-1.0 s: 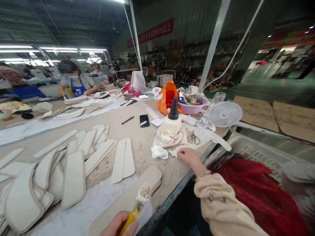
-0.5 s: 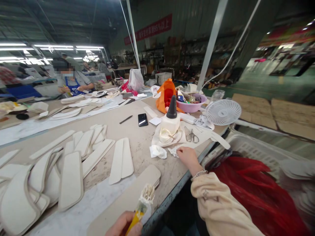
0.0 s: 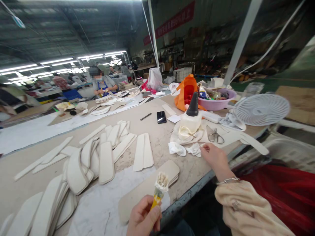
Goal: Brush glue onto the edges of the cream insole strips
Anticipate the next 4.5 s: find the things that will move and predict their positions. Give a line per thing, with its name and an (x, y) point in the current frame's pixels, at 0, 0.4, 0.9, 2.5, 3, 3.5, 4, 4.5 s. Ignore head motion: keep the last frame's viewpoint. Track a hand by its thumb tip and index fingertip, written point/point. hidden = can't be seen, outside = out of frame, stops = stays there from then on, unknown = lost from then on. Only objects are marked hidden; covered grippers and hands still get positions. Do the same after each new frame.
yellow-handled glue brush: (158, 195) (146, 194) (152, 191) (188, 128) (192, 131) (191, 137) (179, 166) (144, 193)
left hand: (160, 206)/(159, 211) (146, 198)/(152, 195) (150, 186)/(156, 186) unknown
right hand: (201, 148)/(201, 149) (187, 165)/(185, 159) (164, 208)/(149, 209) (184, 129)/(185, 130) (193, 128)/(194, 131) (189, 139)/(188, 136) (183, 162)/(183, 161) (147, 186)/(149, 188)

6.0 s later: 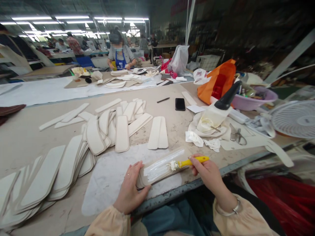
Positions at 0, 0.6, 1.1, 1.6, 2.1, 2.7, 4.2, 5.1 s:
yellow-handled glue brush: (187, 163) (207, 157) (201, 163) (179, 170) (176, 171) (173, 168) (199, 159) (223, 152)
left hand: (146, 184)/(142, 164) (146, 183)/(141, 164) (146, 183)/(141, 164) (146, 185)/(141, 164) (146, 185)/(141, 163) (146, 183)/(141, 164) (143, 182)/(140, 164) (141, 154)/(139, 148)
right hand: (190, 157)/(189, 163) (206, 159)/(203, 155) (197, 168)/(194, 164) (184, 171)/(181, 168) (178, 168)/(177, 170) (179, 164)/(176, 166) (203, 157)/(198, 157) (237, 152)/(230, 152)

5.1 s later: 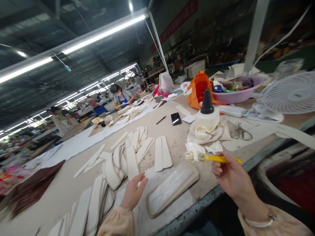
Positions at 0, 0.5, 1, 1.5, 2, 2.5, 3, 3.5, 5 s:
yellow-handled glue brush: (212, 158) (212, 154) (213, 150) (208, 165) (204, 168) (187, 165) (186, 166) (188, 165) (201, 161)
cream insole strip: (158, 154) (157, 153) (154, 151) (194, 207) (181, 200) (168, 184) (169, 186) (168, 188) (166, 183)
left hand: (146, 179)/(146, 173) (163, 169)/(161, 165) (151, 158)/(152, 157) (169, 225)/(176, 227) (155, 217)/(158, 223) (148, 196)/(148, 205) (149, 197)/(148, 206) (151, 196)/(149, 195) (148, 201)/(145, 201)
right hand: (223, 154)/(218, 156) (225, 154)/(223, 154) (221, 153)/(218, 149) (201, 170)/(208, 166) (193, 175)/(204, 169) (180, 168)/(185, 167) (179, 169)/(183, 167) (182, 167)/(183, 167) (191, 166)/(200, 164)

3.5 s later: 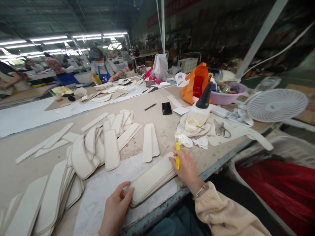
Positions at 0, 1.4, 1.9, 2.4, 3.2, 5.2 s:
yellow-handled glue brush: (178, 156) (195, 153) (202, 151) (204, 151) (203, 151) (180, 151)
cream insole strip: (153, 178) (154, 174) (168, 182) (176, 188) (175, 189) (169, 190)
beige backing strip: (154, 181) (159, 177) (177, 186) (185, 192) (183, 192) (170, 192)
left hand: (133, 187)/(130, 184) (133, 195)/(128, 195) unknown
right hand: (171, 158)/(173, 157) (185, 158)/(193, 156) (191, 154)/(199, 154) (194, 154)/(201, 153) (194, 154)/(202, 153) (173, 156)/(176, 153)

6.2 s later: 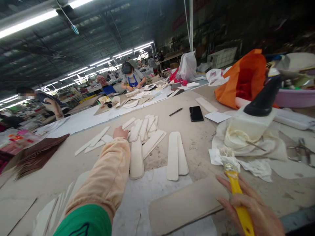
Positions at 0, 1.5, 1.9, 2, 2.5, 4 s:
yellow-handled glue brush: (238, 195) hidden (282, 216) (277, 213) (240, 217) (242, 195)
cream insole strip: (173, 156) (178, 164) (184, 199) (182, 202) (187, 203) (154, 170)
left hand: (131, 125)/(128, 124) (169, 178)/(171, 175) (155, 204)/(154, 211) (155, 207)/(153, 213) (162, 211)/(158, 220) (157, 232)/(161, 228)

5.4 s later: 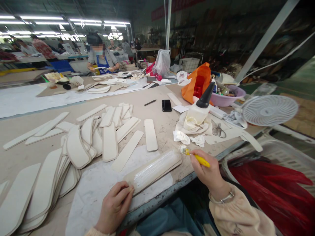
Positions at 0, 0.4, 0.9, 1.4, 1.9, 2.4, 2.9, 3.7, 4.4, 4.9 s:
yellow-handled glue brush: (195, 157) (168, 180) (153, 177) (160, 177) (184, 159) (187, 160) (192, 158) (191, 151) (189, 152) (182, 156)
cream insole strip: (128, 150) (128, 150) (128, 150) (128, 150) (128, 150) (128, 150) (130, 149) (157, 176) (157, 166) (155, 169)
left hand: (131, 193)/(134, 191) (131, 192)/(134, 191) (131, 192)/(134, 192) (130, 193)/(134, 192) (131, 193)/(134, 192) (132, 191)/(133, 194) (122, 168)/(122, 164) (135, 182)/(138, 184) (136, 174)/(132, 182) (135, 175)/(130, 182)
right hand: (192, 157)/(189, 155) (169, 180)/(165, 179) (154, 176)/(152, 177) (158, 177)/(156, 180) (182, 157)/(180, 160) (185, 160)/(181, 161) (192, 157)/(188, 157) (186, 154)/(186, 151) (179, 155)/(186, 153) (177, 160)/(178, 156)

